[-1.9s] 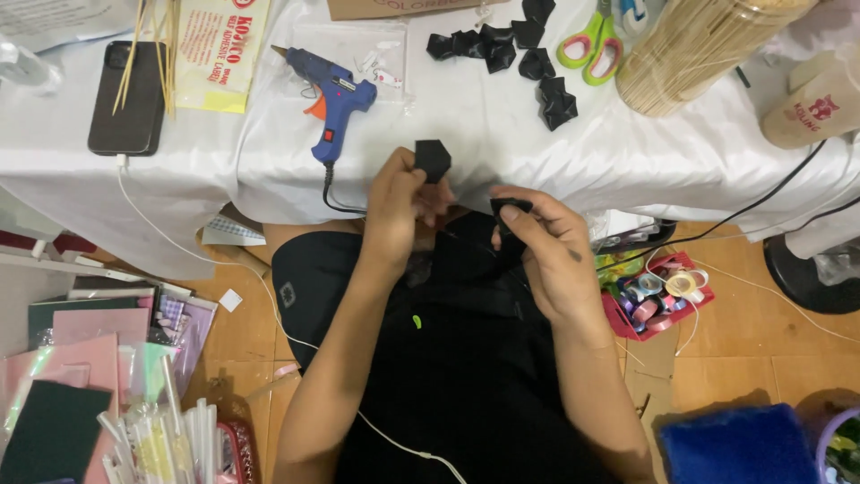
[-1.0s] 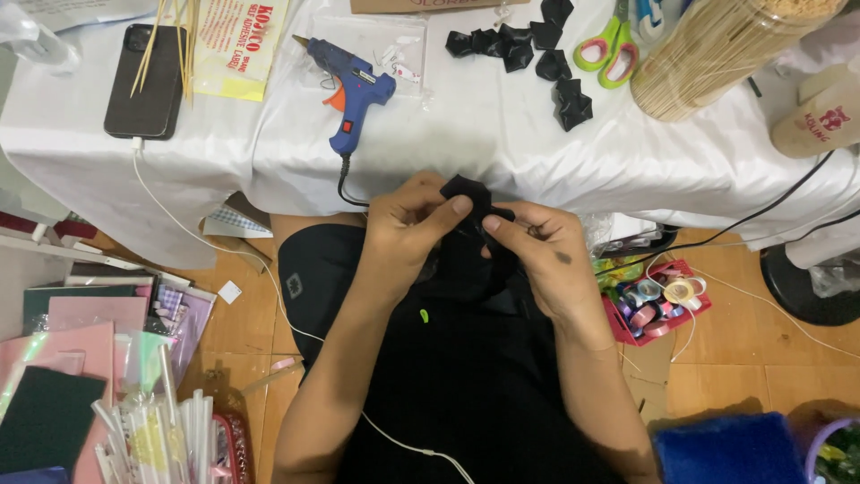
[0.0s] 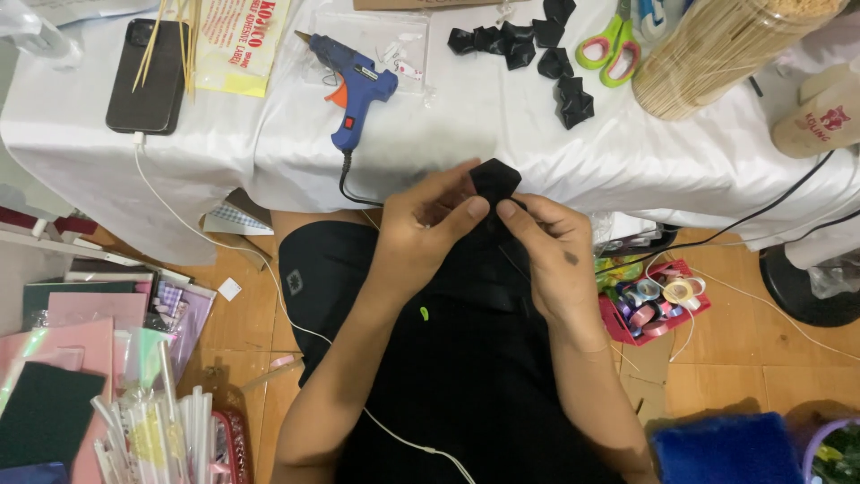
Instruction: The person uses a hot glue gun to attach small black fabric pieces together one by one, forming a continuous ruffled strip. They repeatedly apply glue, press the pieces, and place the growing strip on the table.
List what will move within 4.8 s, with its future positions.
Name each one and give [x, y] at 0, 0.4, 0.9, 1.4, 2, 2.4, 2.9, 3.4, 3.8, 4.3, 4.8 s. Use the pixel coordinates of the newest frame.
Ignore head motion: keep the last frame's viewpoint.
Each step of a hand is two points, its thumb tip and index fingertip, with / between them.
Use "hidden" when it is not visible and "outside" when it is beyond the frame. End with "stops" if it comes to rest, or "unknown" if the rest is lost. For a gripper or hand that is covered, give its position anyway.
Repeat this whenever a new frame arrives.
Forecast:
blue hot glue gun: [359, 82] [359, 82] [359, 82] [359, 82] [357, 78] [262, 77] [470, 250] [473, 243] [437, 227] [362, 65] [359, 66]
black ruffled fabric strip: [503, 239] [507, 237] [508, 232] [498, 234] [534, 237] [530, 234] [537, 249] [537, 246] [533, 236] [571, 240] [585, 241]
black folded fabric petal: [494, 179] [508, 193] [513, 188] [508, 192] [552, 197] [538, 195] [542, 201] [549, 203] [544, 199] [583, 207] [600, 209]
left hand: [490, 201]/[480, 167] [497, 213]/[502, 214] [500, 212]/[503, 230] [503, 210]/[512, 229] [374, 106]/[321, 82] [253, 97]/[294, 87] [480, 267]/[453, 254] [481, 255]/[450, 249] [450, 237]/[425, 237] [365, 98]/[340, 45] [572, 111]/[547, 119]
right hand: [497, 198]/[490, 189] [528, 188]/[528, 160] [509, 190]/[511, 206] [502, 190]/[499, 207] [543, 198]/[550, 186] [530, 199]/[532, 186] [536, 207]/[534, 192] [535, 209]/[536, 191] [546, 205]/[541, 187] [576, 220]/[571, 195] [596, 219]/[590, 198]

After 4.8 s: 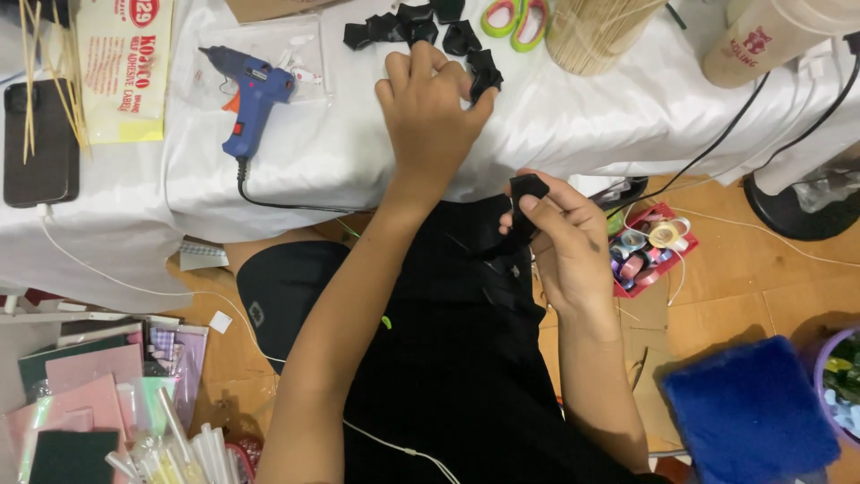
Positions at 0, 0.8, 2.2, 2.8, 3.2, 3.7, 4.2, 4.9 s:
blue hot glue gun: [258, 86] [258, 86] [258, 86] [258, 86] [258, 86] [167, 65] [378, 282] [383, 274]
black ruffled fabric strip: [520, 223] [453, 244] [423, 239] [438, 236] [445, 211] [483, 229] [460, 243] [462, 247]
black folded fabric petal: [484, 83] [403, 214] [410, 219] [430, 195] [458, 179] [494, 172] [458, 191] [463, 198]
left hand: [485, 87]/[459, 101] [429, 220]/[416, 205] [420, 228]/[432, 234] [427, 218]/[440, 225] [341, 159]/[332, 152] [194, 94]/[208, 107] [386, 293]/[360, 274] [370, 262]/[362, 277]
right hand: [525, 199]/[518, 177] [438, 237]/[434, 216] [442, 216]/[450, 171] [423, 189]/[422, 208] [462, 177]/[452, 170] [494, 171]/[484, 162] [455, 192]/[450, 186] [456, 200]/[452, 193]

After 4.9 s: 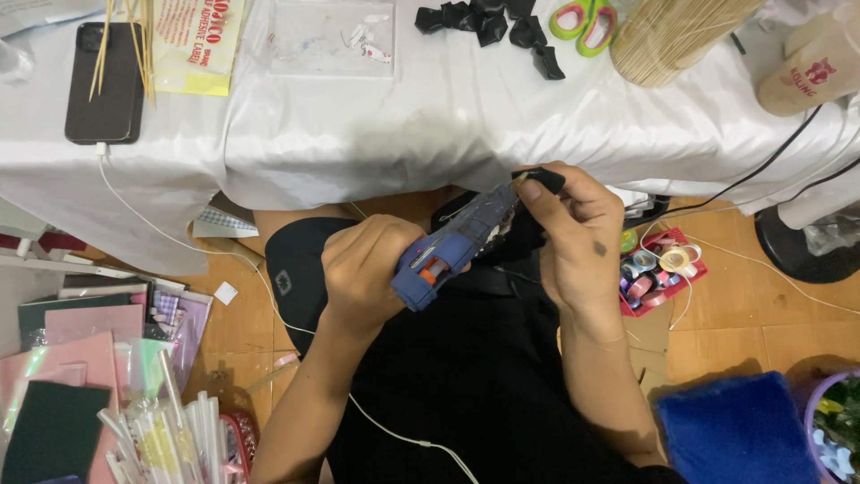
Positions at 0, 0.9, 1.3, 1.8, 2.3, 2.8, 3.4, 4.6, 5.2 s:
blue hot glue gun: [457, 242] [322, 53] stops
black ruffled fabric strip: [525, 229] [612, 231] [583, 236] [509, 237] [511, 243] [510, 229] [499, 220] [480, 210] [527, 203]
black folded fabric petal: [540, 179] [628, 186] [591, 194] hidden hidden hidden hidden hidden hidden
black folded fabric petal: [547, 63] [547, 63] [494, 125] [472, 171] [484, 181] [518, 172] [504, 172] [503, 175] [559, 153]
left hand: [442, 230]/[431, 244] [458, 75]/[519, 29] [496, 89]/[480, 111] [470, 184]/[450, 180] [472, 192]/[471, 182] [505, 196]/[506, 151] [497, 200]/[491, 203] [499, 209]/[502, 230] [342, 82]/[269, 40]
right hand: [527, 182]/[524, 175] [621, 192]/[610, 178] [579, 200]/[568, 183] [493, 198]/[486, 181] [491, 211]/[481, 195] [520, 188]/[506, 178] [471, 171]/[476, 146] [477, 169]/[468, 177] [554, 149]/[531, 153]

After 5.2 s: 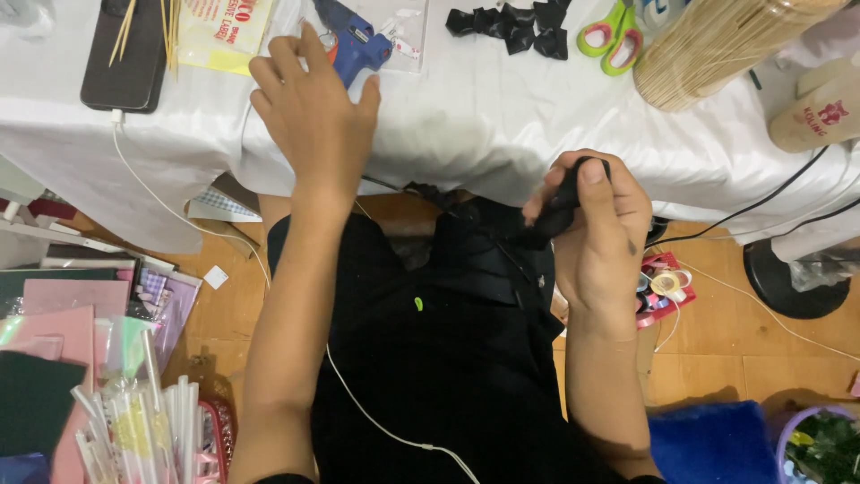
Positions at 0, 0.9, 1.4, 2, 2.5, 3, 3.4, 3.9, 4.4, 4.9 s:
blue hot glue gun: [356, 43] [482, 250] [482, 247] [450, 233] [353, 40] stops
black ruffled fabric strip: [555, 215] [535, 248] [536, 249] [538, 234] [619, 247] [599, 250] [566, 246] [540, 249] [538, 246] [522, 247]
black folded fabric petal: [589, 169] [548, 182] [549, 186] [565, 186] [644, 190] [615, 201] [569, 198] hidden hidden hidden
black folded fabric petal: [458, 21] [458, 21] [458, 21] [458, 21] [458, 21] [470, 24] [480, 82] [508, 188] [505, 184] [522, 176]
left hand: [372, 78]/[307, 29] [466, 250]/[457, 247] [455, 241]/[448, 251] [444, 235]/[429, 231] [344, 73]/[323, 35] [438, 34]/[445, 45] [483, 92]/[470, 66] [509, 197]/[529, 157] [519, 203]/[540, 174] [522, 194]/[529, 190]
right hand: [589, 164]/[562, 166] [536, 189]/[533, 178] [535, 192]/[535, 175] [547, 190]/[545, 185] [633, 199]/[625, 198] [604, 210]/[596, 211] [554, 206]/[545, 199] [518, 222]/[511, 219] [516, 223]/[512, 215] [520, 216]/[562, 187]

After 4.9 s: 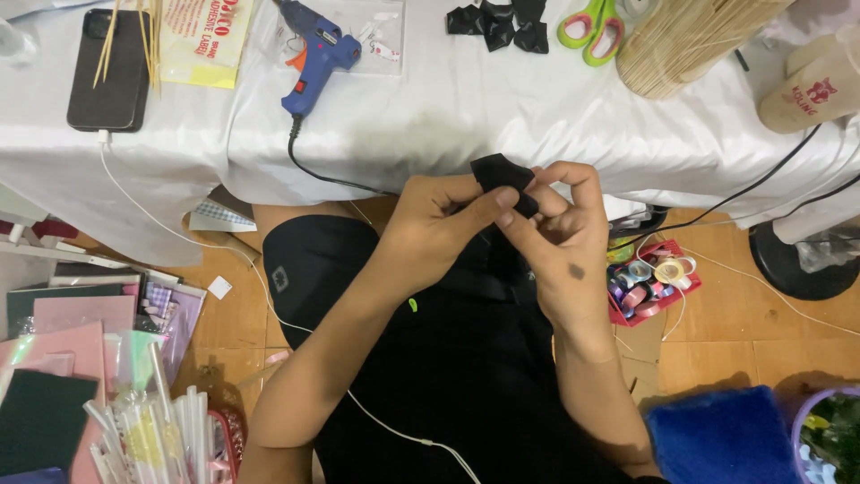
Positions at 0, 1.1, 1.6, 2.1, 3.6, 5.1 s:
blue hot glue gun: [324, 46] [324, 46] [315, 41] [450, 201] [334, 79] [329, 40]
black ruffled fabric strip: [505, 245] [494, 217] [533, 208] [527, 214] [587, 233] [506, 261]
black folded fabric petal: [501, 173] [515, 169] [565, 152] [541, 155] [607, 185] hidden
black folded fabric petal: [464, 20] [464, 20] [464, 20] [464, 20] [464, 20] [464, 219]
left hand: [501, 192]/[508, 187] [497, 207]/[499, 216] [307, 93]/[285, 58] [461, 237]/[428, 212] [339, 108]/[322, 93] [490, 240]/[496, 228]
right hand: [501, 213]/[542, 183] [495, 159]/[485, 164] [559, 154]/[542, 133] [535, 168]/[531, 158] [603, 193]/[599, 188] [501, 234]/[493, 232]

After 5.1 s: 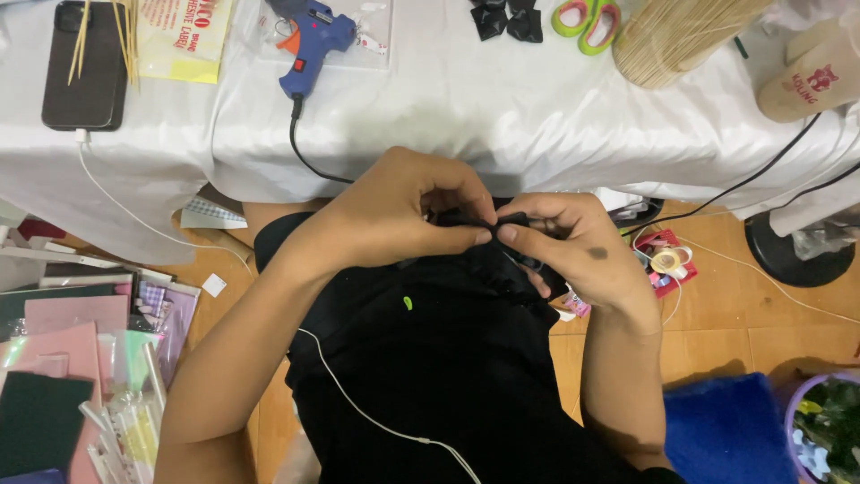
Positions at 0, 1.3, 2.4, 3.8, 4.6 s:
black ruffled fabric strip: [505, 262] [502, 177] outside outside outside
black folded fabric petal: [461, 218] [440, 112] hidden hidden hidden
left hand: [488, 239]/[495, 227] [484, 142]/[491, 73] [460, 94]/[450, 47] outside outside
right hand: [499, 232]/[490, 229] [496, 278]/[482, 241] [476, 111]/[493, 61] outside outside

